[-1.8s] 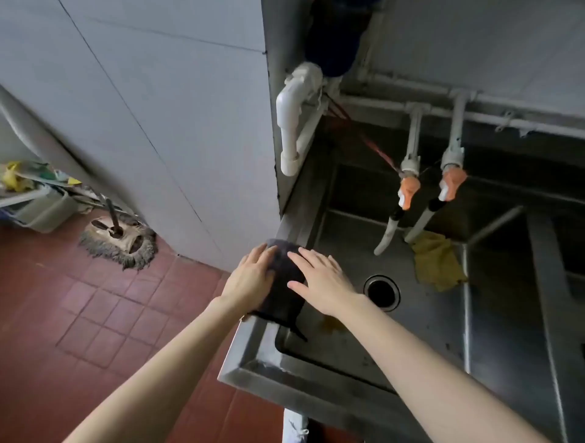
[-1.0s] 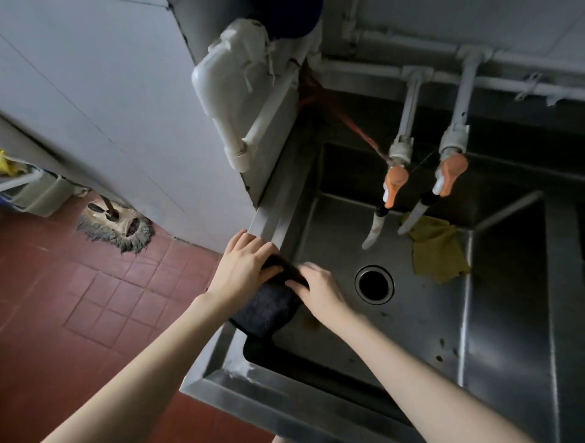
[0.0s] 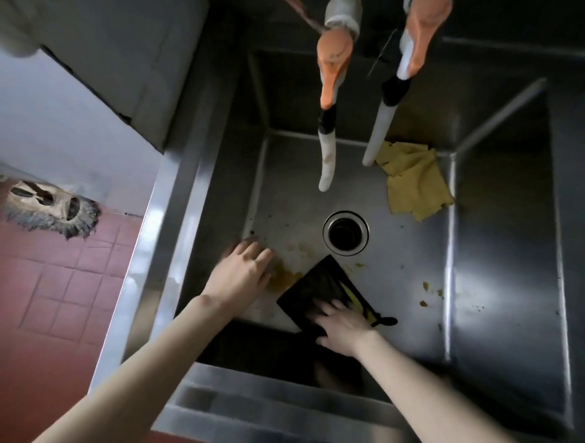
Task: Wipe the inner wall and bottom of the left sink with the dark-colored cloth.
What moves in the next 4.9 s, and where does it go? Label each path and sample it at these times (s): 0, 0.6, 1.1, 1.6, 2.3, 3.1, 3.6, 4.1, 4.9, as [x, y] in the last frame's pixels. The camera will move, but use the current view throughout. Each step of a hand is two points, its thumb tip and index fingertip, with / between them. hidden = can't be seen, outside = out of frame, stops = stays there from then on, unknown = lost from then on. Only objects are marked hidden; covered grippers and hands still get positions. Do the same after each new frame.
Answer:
dark gray cloth with yellow-green underside: [325, 296] [303, 256] [291, 290] [287, 209] [273, 271] [240, 243] [230, 223] [229, 211] [232, 260]
left hand: [266, 276]/[268, 258] [234, 243]/[232, 214] [232, 245]/[233, 221] [219, 215]/[226, 181] [215, 214]/[225, 186] [206, 209]/[218, 180] [198, 201]/[212, 176] [194, 202]/[208, 178] [211, 212]/[219, 186]
right hand: [318, 336]/[308, 312] [285, 285]/[283, 257] [284, 327]/[265, 311] [263, 224]/[270, 196] [269, 307]/[251, 302] [220, 250]/[228, 228] [210, 222]/[223, 198] [211, 211]/[220, 184] [213, 258]/[226, 240]

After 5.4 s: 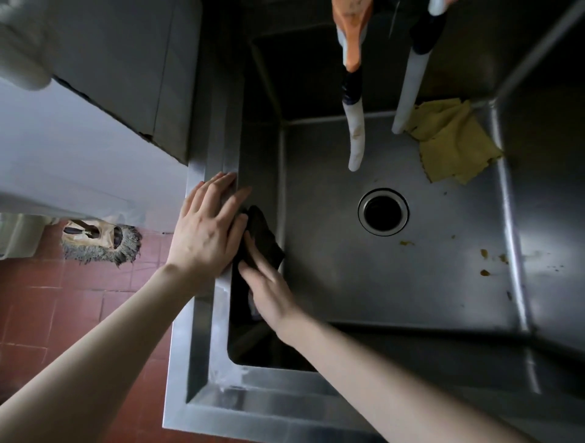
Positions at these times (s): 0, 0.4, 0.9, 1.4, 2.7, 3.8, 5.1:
dark gray cloth with yellow-green underside: [261, 248] [261, 244] [364, 198] [392, 250] [439, 245] [392, 175] [479, 257]
left hand: [241, 211]/[243, 187] [245, 213]/[243, 187] [286, 227]/[285, 195] [332, 259]/[337, 229] [363, 249]/[361, 227] [362, 235]/[353, 224] [410, 275]/[415, 249]
right hand: [235, 259]/[242, 228] [244, 258]/[250, 228] [359, 217]/[352, 194] [391, 283]/[372, 253] [463, 296]/[427, 258] [382, 198]/[365, 184] [484, 266]/[458, 245]

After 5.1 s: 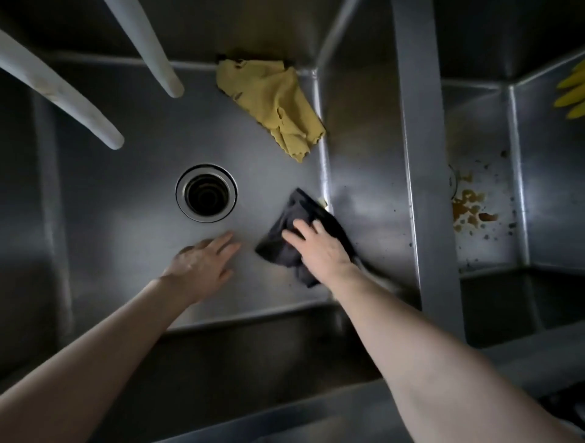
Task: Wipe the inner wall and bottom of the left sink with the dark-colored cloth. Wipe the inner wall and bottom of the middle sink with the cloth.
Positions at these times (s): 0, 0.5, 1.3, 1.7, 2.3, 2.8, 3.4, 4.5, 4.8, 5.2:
dark gray cloth with yellow-green underside: [302, 237] [290, 277] [234, 362] [145, 385] [81, 411] [164, 402] [193, 405] [324, 343] [328, 248] [366, 246]
left hand: [233, 266]/[241, 235] [221, 280]/[231, 246] [189, 339]/[207, 298] [118, 357]/[144, 308] [11, 409]/[30, 361] outside/[14, 392] outside/[33, 377] [310, 279]/[310, 245] [275, 248]/[273, 220] [311, 261]/[315, 229]
right hand: [304, 246]/[284, 227] [290, 304]/[275, 281] [232, 373]/[214, 367] [140, 404]/[125, 388] outside/[29, 424] [164, 417]/[145, 395] [219, 425]/[190, 400] [342, 348]/[324, 345] [329, 271]/[319, 273] [366, 290]/[360, 272]

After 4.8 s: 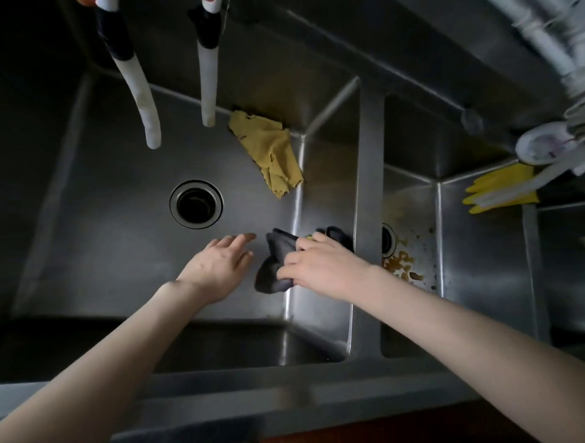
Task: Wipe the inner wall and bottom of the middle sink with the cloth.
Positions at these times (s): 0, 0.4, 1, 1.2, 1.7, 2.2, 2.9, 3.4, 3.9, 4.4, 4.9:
dark gray cloth with yellow-green underside: [292, 258] [319, 270] [312, 210] [307, 254] [314, 264] [326, 191] [304, 285] [352, 298] [450, 312] [441, 305] [412, 261]
left hand: [251, 252]/[253, 232] [276, 270]/[284, 247] [263, 257]/[266, 230] [265, 260]/[268, 232] [268, 257]/[275, 228] [291, 247]/[289, 220] [249, 304]/[255, 261] [332, 304]/[334, 253] [424, 329]/[433, 290] [409, 310]/[412, 277] [384, 265]/[384, 235]
right hand: [290, 275]/[282, 277] [314, 304]/[311, 291] [309, 231]/[307, 210] [305, 283]/[300, 260] [314, 277]/[308, 261] [324, 205]/[322, 192] [305, 309]/[305, 299] [374, 294]/[361, 270] [472, 311]/[456, 291] [457, 302]/[445, 288] [422, 261]/[417, 251]

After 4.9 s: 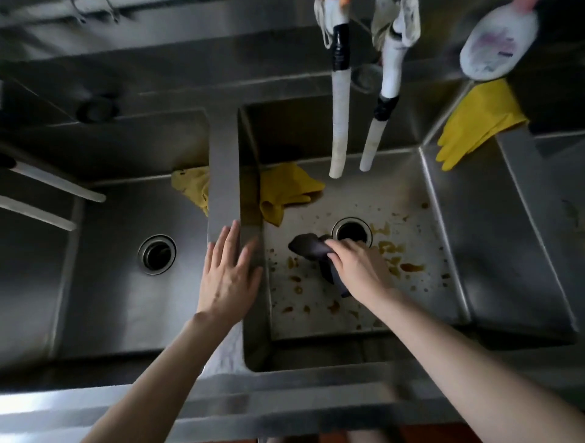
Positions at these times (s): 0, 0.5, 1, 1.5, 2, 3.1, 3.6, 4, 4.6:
dark gray cloth with yellow-green underside: [322, 256] [317, 268] [305, 257] [299, 279] [295, 257] [254, 238] [270, 296] [282, 241] [274, 285]
left hand: [258, 270]/[252, 240] [264, 257]/[248, 226] [259, 255]/[238, 226] [260, 257]/[242, 230] [257, 257]/[242, 230] [263, 257]/[240, 226] stops
right hand: [332, 253]/[329, 243] [319, 275]/[302, 262] [308, 268]/[286, 255] [290, 294]/[273, 282] [289, 269]/[277, 253] [256, 234]/[252, 213] [280, 314]/[255, 293] [287, 242]/[282, 217] [284, 294]/[260, 270]

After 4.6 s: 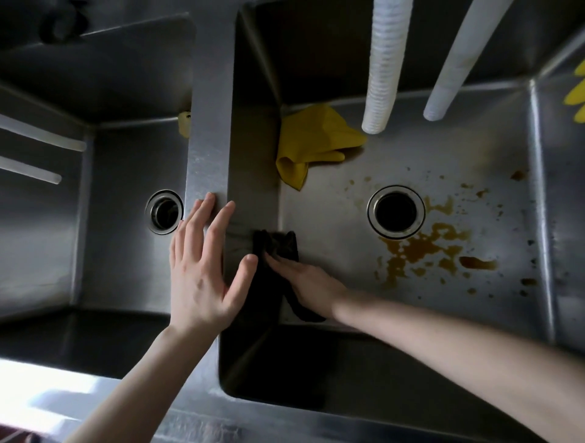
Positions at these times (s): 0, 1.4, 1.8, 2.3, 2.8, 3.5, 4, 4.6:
dark gray cloth with yellow-green underside: [282, 269] [298, 303] [350, 300] [408, 257] [410, 291] [361, 249] [381, 151] [357, 195]
left hand: [251, 249]/[228, 203] [248, 247]/[228, 204] [247, 248]/[227, 205] [251, 248]/[229, 205] [253, 248]/[232, 206] [288, 213]/[277, 167] [290, 215]/[277, 171] [300, 240]/[295, 191]
right hand: [294, 281]/[265, 250] [294, 326]/[276, 319] [361, 323]/[335, 323] [421, 286]/[384, 277] [434, 328]/[402, 328] [372, 276]/[338, 263] [376, 175]/[359, 149] [344, 218]/[329, 196]

